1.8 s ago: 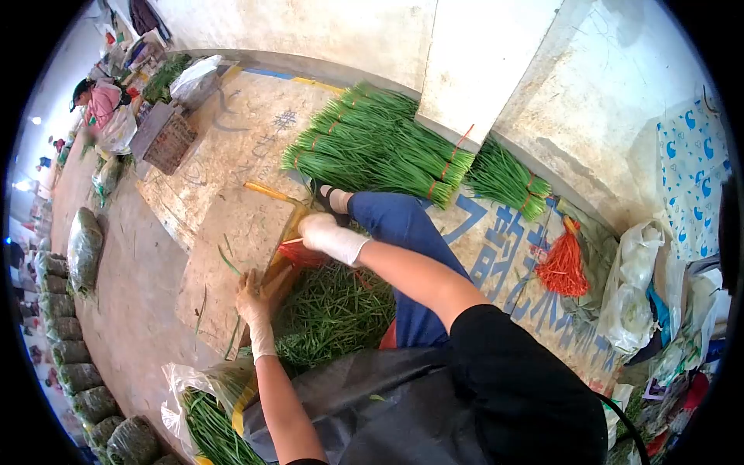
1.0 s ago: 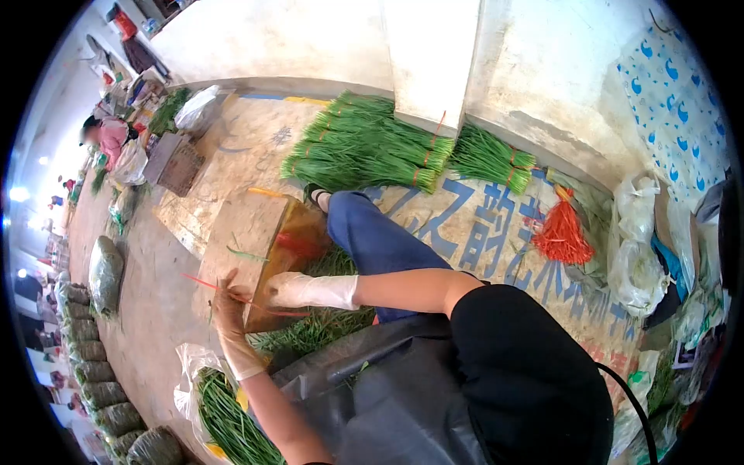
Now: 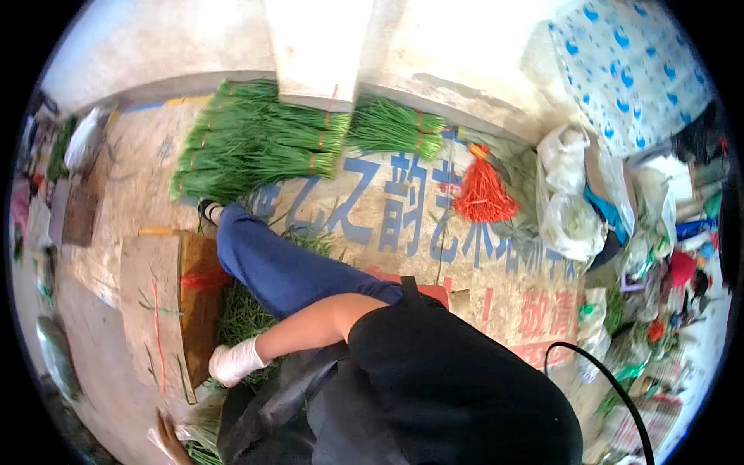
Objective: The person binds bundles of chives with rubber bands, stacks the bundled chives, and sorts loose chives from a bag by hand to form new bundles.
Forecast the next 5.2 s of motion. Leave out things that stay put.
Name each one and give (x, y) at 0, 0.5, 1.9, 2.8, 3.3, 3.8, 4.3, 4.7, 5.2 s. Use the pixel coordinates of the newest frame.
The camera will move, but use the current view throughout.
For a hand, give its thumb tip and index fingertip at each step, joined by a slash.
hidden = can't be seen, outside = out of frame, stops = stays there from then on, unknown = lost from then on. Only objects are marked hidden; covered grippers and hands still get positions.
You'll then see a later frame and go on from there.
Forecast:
left hand: (161, 411)/(153, 401) outside outside outside outside outside outside outside outside
right hand: (233, 378)/(234, 371) (232, 380)/(233, 371) outside/(172, 461) outside outside (210, 454)/(196, 464) outside outside/(195, 456) outside

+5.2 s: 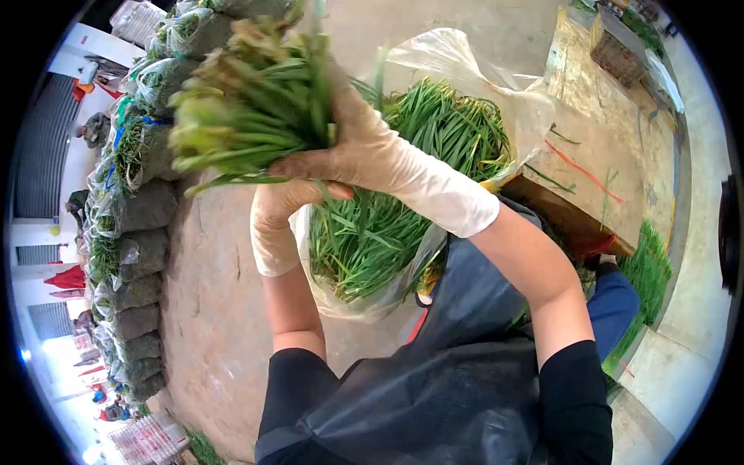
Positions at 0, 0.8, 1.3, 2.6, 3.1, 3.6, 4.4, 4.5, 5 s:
bunch of loose green chives: (279, 122) (313, 170) (288, 175) (624, 180) (680, 264) (603, 335) (502, 297) (495, 287) (497, 294)
left hand: (357, 197)/(335, 134) (290, 172)/(304, 142) (314, 190)/(307, 136) (610, 188)/(624, 173) (670, 321)/(678, 268) (566, 382)/(580, 349) (459, 346)/(463, 295) (450, 339)/(454, 289) (441, 319)/(490, 281)
right hand: (289, 176)/(311, 52) (381, 139)/(390, 132) (258, 117)/(262, 89) (609, 190)/(609, 179) (659, 273)/(679, 249) (672, 304)/(664, 280) (614, 282)/(603, 290) (595, 283)/(585, 283) (518, 298)/(537, 272)

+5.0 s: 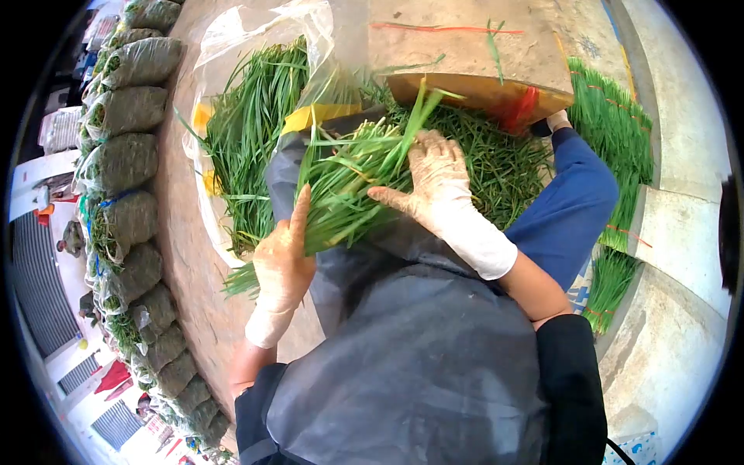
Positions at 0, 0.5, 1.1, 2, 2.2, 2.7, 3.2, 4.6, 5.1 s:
bunch of loose green chives: (343, 198) (350, 212) (339, 236) (341, 235) (345, 237) (341, 232) (342, 230) (344, 225) (339, 233)
left hand: (301, 244)/(306, 188) (292, 251)/(301, 207) (296, 260)/(318, 240) (295, 267)/(307, 244) (295, 265)/(308, 244) (302, 264)/(298, 238) (301, 266)/(302, 242) (304, 263)/(290, 230) (316, 302)/(323, 269)
right hand: (377, 192)/(402, 157) (526, 114)/(509, 114) (362, 195)/(374, 149) (432, 153)/(435, 150) (391, 171)/(394, 147) (382, 161)/(372, 160) (386, 185)/(401, 179) (407, 138)/(407, 118) (434, 148)/(425, 120)

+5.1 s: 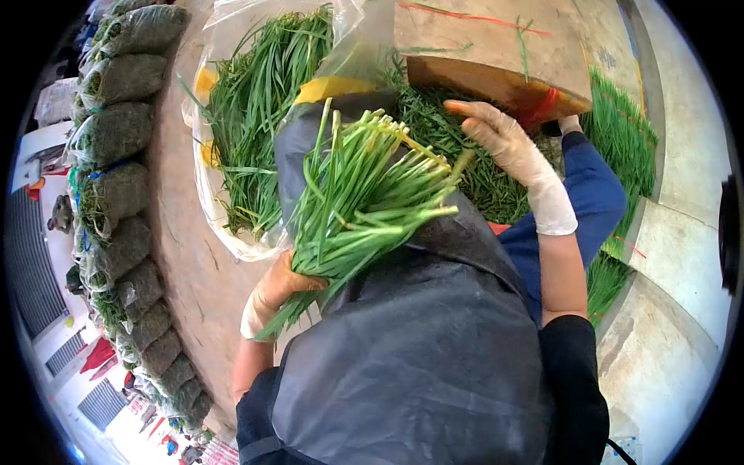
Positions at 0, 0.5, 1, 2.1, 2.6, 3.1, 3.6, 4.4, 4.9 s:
bunch of loose green chives: (355, 215) (371, 213) (371, 221) (370, 219) (368, 223) (356, 210) (354, 210) (342, 223) (347, 224)
left hand: (326, 289)/(334, 253) (336, 286)/(336, 251) (321, 273)/(310, 239) (339, 286)/(340, 255) (334, 287)/(335, 254) (342, 282)/(344, 223) (317, 282)/(327, 242) (327, 285)/(332, 232) (325, 292)/(331, 242)
right hand: (470, 136)/(458, 106) (469, 137)/(469, 108) (404, 182)/(408, 171) (489, 94)/(491, 94) (478, 111)/(475, 113) (450, 167)/(441, 169) (427, 146)/(423, 130) (375, 195)/(373, 180) (460, 140)/(462, 115)

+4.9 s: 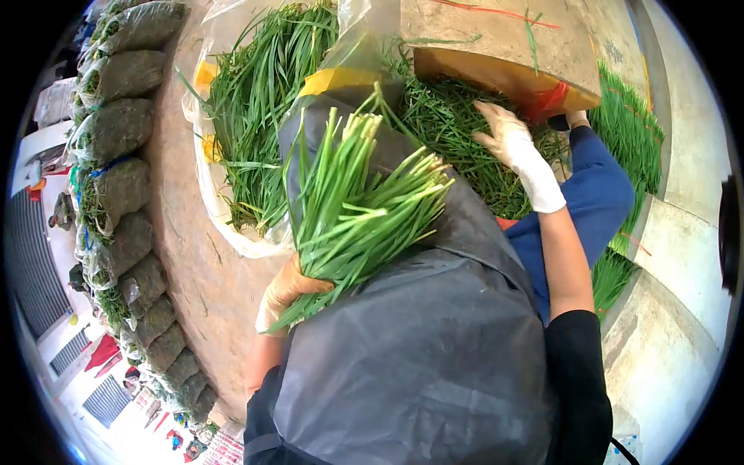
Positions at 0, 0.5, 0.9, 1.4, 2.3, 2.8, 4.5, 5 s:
bunch of loose green chives: (355, 221) (376, 220) (384, 210) (384, 216) (384, 198) (374, 204) (367, 205) (368, 203)
left hand: (333, 291)/(339, 239) (348, 282)/(347, 234) (351, 281)/(349, 233) (346, 280)/(345, 234) (322, 244)/(340, 184) (317, 246)/(326, 189) (317, 251)/(315, 191) (317, 251)/(314, 194)
right hand: (470, 133)/(472, 108) (427, 192)/(421, 163) (504, 118)/(492, 130) (504, 118)/(511, 107) (447, 207)/(441, 182) (522, 131)/(510, 125) (423, 185)/(415, 152) (476, 125)/(473, 94)

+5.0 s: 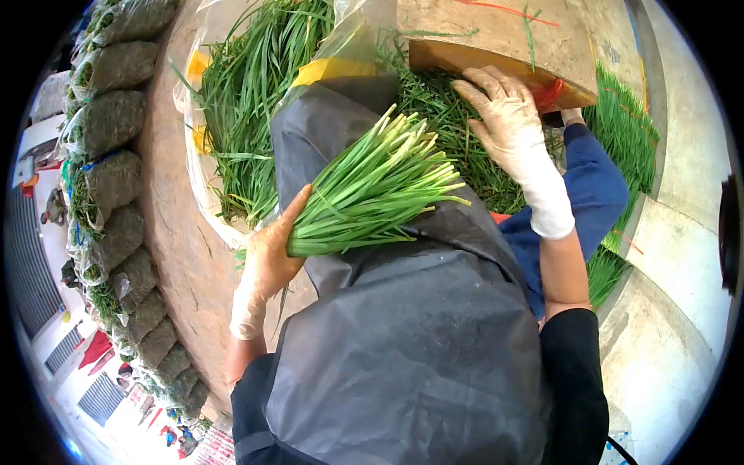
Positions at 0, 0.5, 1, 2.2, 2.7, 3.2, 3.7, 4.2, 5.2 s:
bunch of loose green chives: (360, 195) (361, 198) (362, 201) (368, 200) (376, 205) (375, 200) (357, 197) (349, 200) (347, 196)
left hand: (308, 244)/(306, 185) (311, 244)/(309, 192) (314, 244)/(315, 201) (320, 248)/(319, 204) (321, 249)/(334, 206) (323, 248)/(322, 205) (320, 270)/(334, 234) (318, 274)/(335, 242) (311, 266)/(330, 263)
right hand: (472, 119)/(470, 87) (431, 94)/(428, 101) (423, 130)/(413, 120) (432, 158)/(424, 159) (422, 188)/(415, 170) (433, 126)/(427, 129) (437, 138)/(420, 116) (420, 149)/(429, 143) (426, 160)/(421, 169)

